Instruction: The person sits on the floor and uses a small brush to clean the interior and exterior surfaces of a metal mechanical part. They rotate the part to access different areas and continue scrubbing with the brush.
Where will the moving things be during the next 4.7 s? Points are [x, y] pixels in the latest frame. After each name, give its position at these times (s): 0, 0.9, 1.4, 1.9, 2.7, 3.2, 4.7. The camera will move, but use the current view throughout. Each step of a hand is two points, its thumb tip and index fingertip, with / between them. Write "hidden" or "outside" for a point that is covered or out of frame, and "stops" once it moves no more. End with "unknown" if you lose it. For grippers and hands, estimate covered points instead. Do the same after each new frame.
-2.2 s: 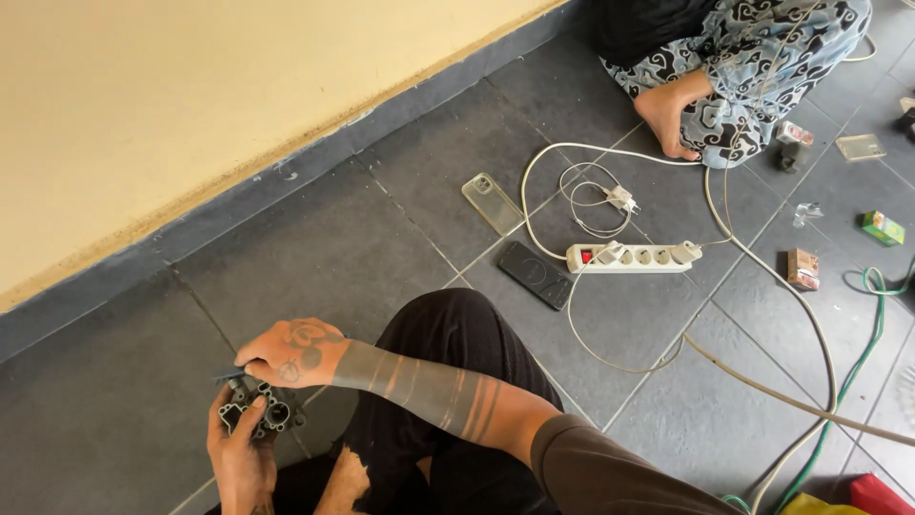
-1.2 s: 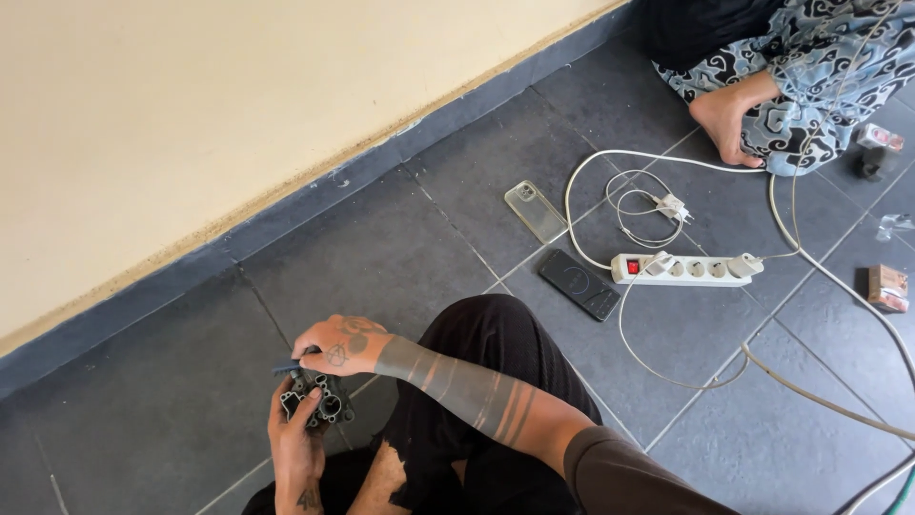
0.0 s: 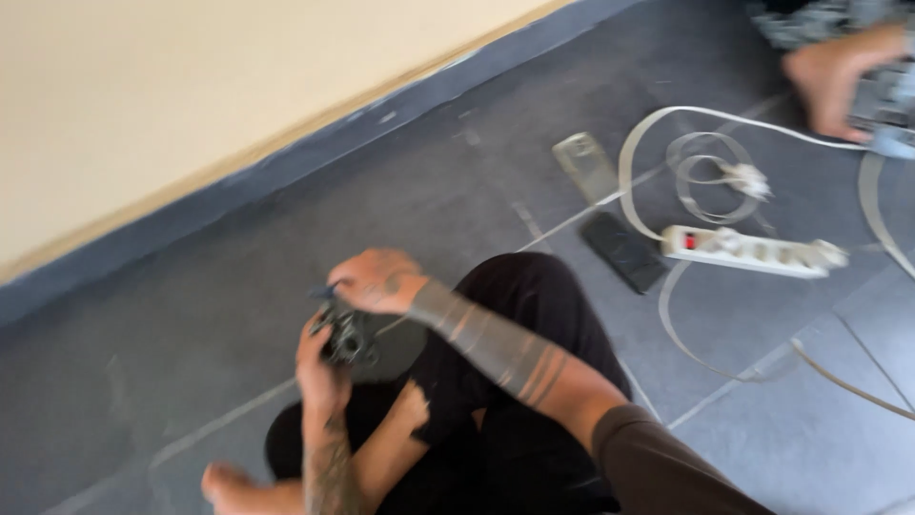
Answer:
gray metal carburetor body: [346, 335] [342, 349] [351, 346] [337, 351] [335, 347] stops
small blue brush: [339, 288] [361, 263] [374, 249] [375, 252] [382, 245] [367, 271] [376, 280]
left hand: [326, 328]/[325, 311] [308, 330]/[327, 317] [320, 330]/[327, 318] [303, 333]/[320, 321] [301, 330]/[317, 319] [308, 325]/[318, 319] [295, 327]/[322, 319]
right hand: [334, 283]/[326, 282] [341, 283]/[342, 290] [335, 274]/[338, 284] [356, 264]/[362, 283] [366, 249]/[368, 272] [341, 287]/[344, 296] [344, 279]/[356, 292]

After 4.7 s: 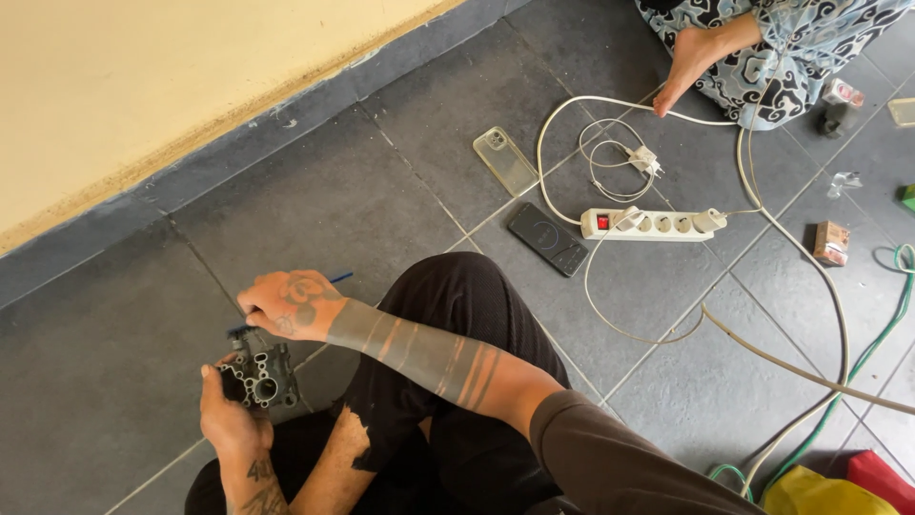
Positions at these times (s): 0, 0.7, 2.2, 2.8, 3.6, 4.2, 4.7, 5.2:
gray metal carburetor body: [259, 376] [260, 375] [227, 394] [234, 393] [236, 388] [244, 390] stops
small blue brush: [290, 305] [286, 301] [261, 327] [263, 296] [261, 303] [266, 306] stops
left hand: [204, 370]/[236, 355] [205, 370]/[236, 356] [170, 401]/[198, 374] [171, 391]/[206, 362] [192, 382]/[219, 347] [213, 379]/[235, 356] stops
right hand: [253, 309]/[269, 322] [248, 310]/[267, 314] [221, 343]/[237, 349] [227, 321]/[234, 323] [227, 328]/[235, 329] [229, 330]/[240, 332] [230, 333]/[240, 334] [230, 337]/[245, 334]

